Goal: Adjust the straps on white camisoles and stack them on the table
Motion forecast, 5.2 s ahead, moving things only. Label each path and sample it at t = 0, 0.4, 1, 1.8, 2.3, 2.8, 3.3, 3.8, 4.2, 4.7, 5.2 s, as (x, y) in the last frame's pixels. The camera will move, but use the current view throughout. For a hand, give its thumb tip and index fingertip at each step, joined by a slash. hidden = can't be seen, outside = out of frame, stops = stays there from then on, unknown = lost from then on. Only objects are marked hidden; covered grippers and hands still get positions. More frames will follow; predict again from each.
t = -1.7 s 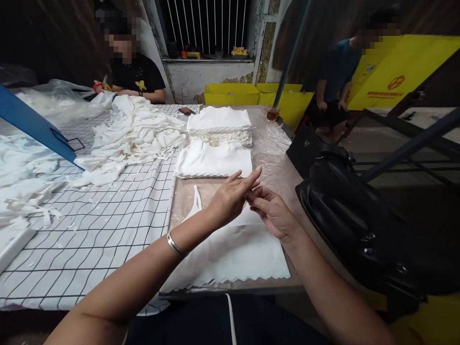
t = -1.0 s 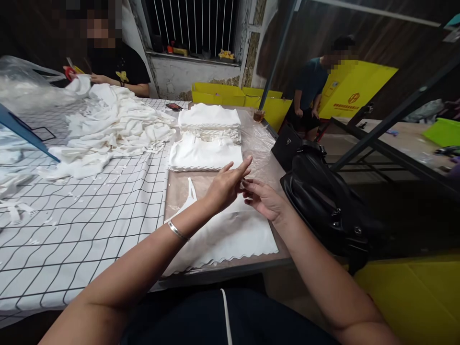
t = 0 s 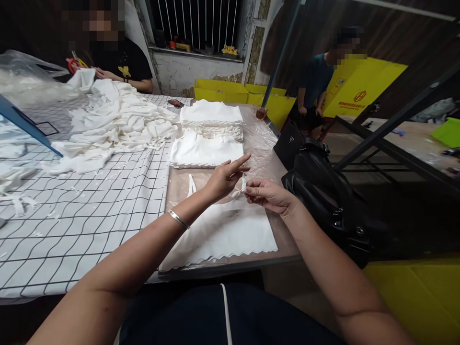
white scalloped camisole: (224, 228) (222, 231) (221, 235) (223, 237) (222, 237) (217, 227) (219, 231) (222, 233) (223, 234) (225, 201) (212, 128)
left hand: (240, 173)/(252, 154) (237, 167)/(251, 148) (235, 214)/(231, 214) (240, 214)/(237, 218) (240, 214)/(237, 219) (244, 261)/(242, 231) (197, 232)/(191, 224) (172, 233)/(163, 238) (170, 237)/(166, 241) (164, 190)/(157, 181) (173, 125)/(173, 121)
right hand: (245, 190)/(246, 193) (241, 183)/(240, 185) (241, 180)/(248, 180) (236, 208)/(237, 207) (238, 210)/(241, 212) (235, 174)/(236, 170) (246, 187)/(260, 188) (262, 229)/(272, 232) (264, 227)/(271, 221) (273, 177)/(278, 177) unknown

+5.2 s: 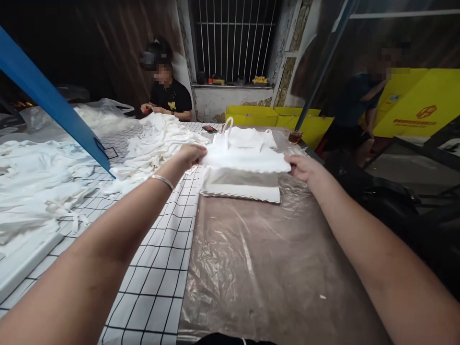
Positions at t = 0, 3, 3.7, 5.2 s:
white scalloped camisole: (246, 158) (229, 175) stops
white scalloped camisole: hidden (126, 187) (114, 128) (336, 238)
left hand: (207, 153)/(207, 150) (135, 199)/(129, 188) (53, 62)/(58, 77) (315, 208)/(314, 191)

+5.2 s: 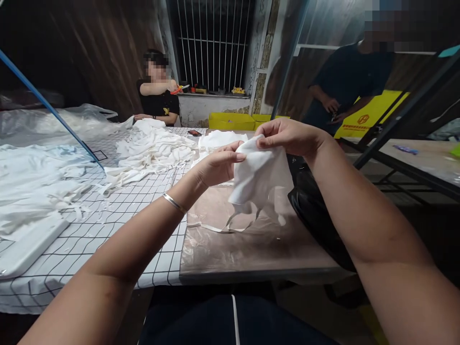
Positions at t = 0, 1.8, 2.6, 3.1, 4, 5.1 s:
white scalloped camisole: (259, 174) (241, 120) (233, 232) (232, 236) (226, 209) hidden
left hand: (247, 160)/(252, 156) (188, 106)/(184, 102) (183, 261)/(190, 263) (199, 248)/(196, 249) (197, 205)/(206, 207) unknown
right hand: (256, 145)/(260, 146) (295, 116)/(304, 117) (291, 258)/(273, 250) (269, 248)/(271, 245) (253, 197)/(241, 200) unknown

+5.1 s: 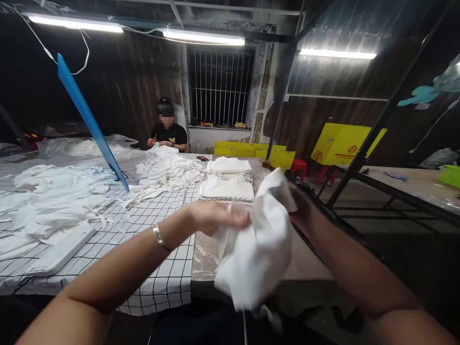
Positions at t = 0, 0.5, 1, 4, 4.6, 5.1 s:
white scalloped camisole: hidden (248, 199) (240, 249) (233, 231) (234, 228) (230, 224)

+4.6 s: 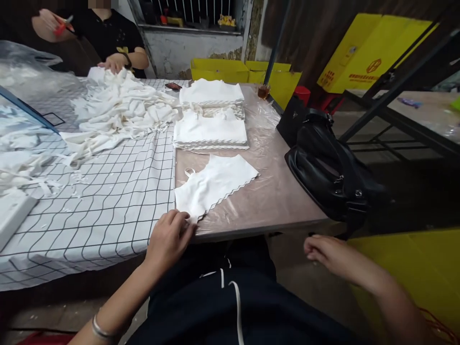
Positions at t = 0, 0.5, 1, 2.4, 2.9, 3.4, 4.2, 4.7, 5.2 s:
white scalloped camisole: (216, 184) (211, 179) (224, 116) (209, 198) (209, 198) (209, 198) (219, 203) stops
left hand: (195, 221)/(193, 217) (186, 212)/(190, 215) (163, 86)/(157, 82) (195, 224)/(197, 204) (214, 216)/(215, 204) (208, 219)/(213, 216) (174, 162)/(177, 166) (213, 216)/(206, 193) (214, 213)/(207, 192)
right hand: (296, 239)/(297, 242) (256, 174)/(258, 172) (279, 95)/(285, 92) (259, 208)/(250, 192) (214, 207)/(227, 213) (207, 220)/(215, 223) (204, 193)/(207, 196) (178, 158)/(184, 157) (178, 172)/(184, 167)

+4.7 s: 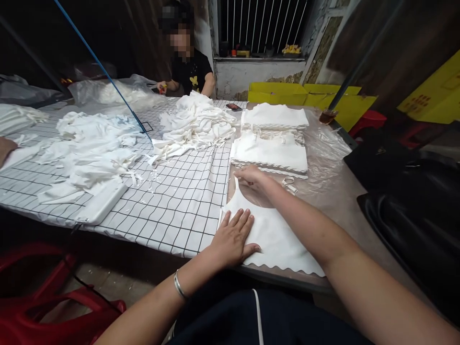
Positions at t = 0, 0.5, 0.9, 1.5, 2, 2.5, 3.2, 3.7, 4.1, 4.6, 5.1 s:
left hand: (260, 250)/(254, 220) (263, 247)/(255, 219) (262, 247)/(254, 219) (245, 204)/(264, 212) (253, 191)/(266, 191) (246, 180)/(249, 190) (254, 221)/(248, 223) (254, 223)/(247, 226) (253, 220)/(247, 225) (257, 284)/(257, 243) (252, 236)/(253, 229)
right hand: (233, 176)/(239, 178) (230, 190)/(237, 187) (243, 147)/(243, 150) (274, 238)/(265, 229) (257, 242)/(246, 242) (262, 220)/(261, 222) (256, 214)/(258, 214) (256, 218)/(257, 221) (250, 218)/(252, 218) (232, 177)/(232, 176) (291, 223)/(287, 219)

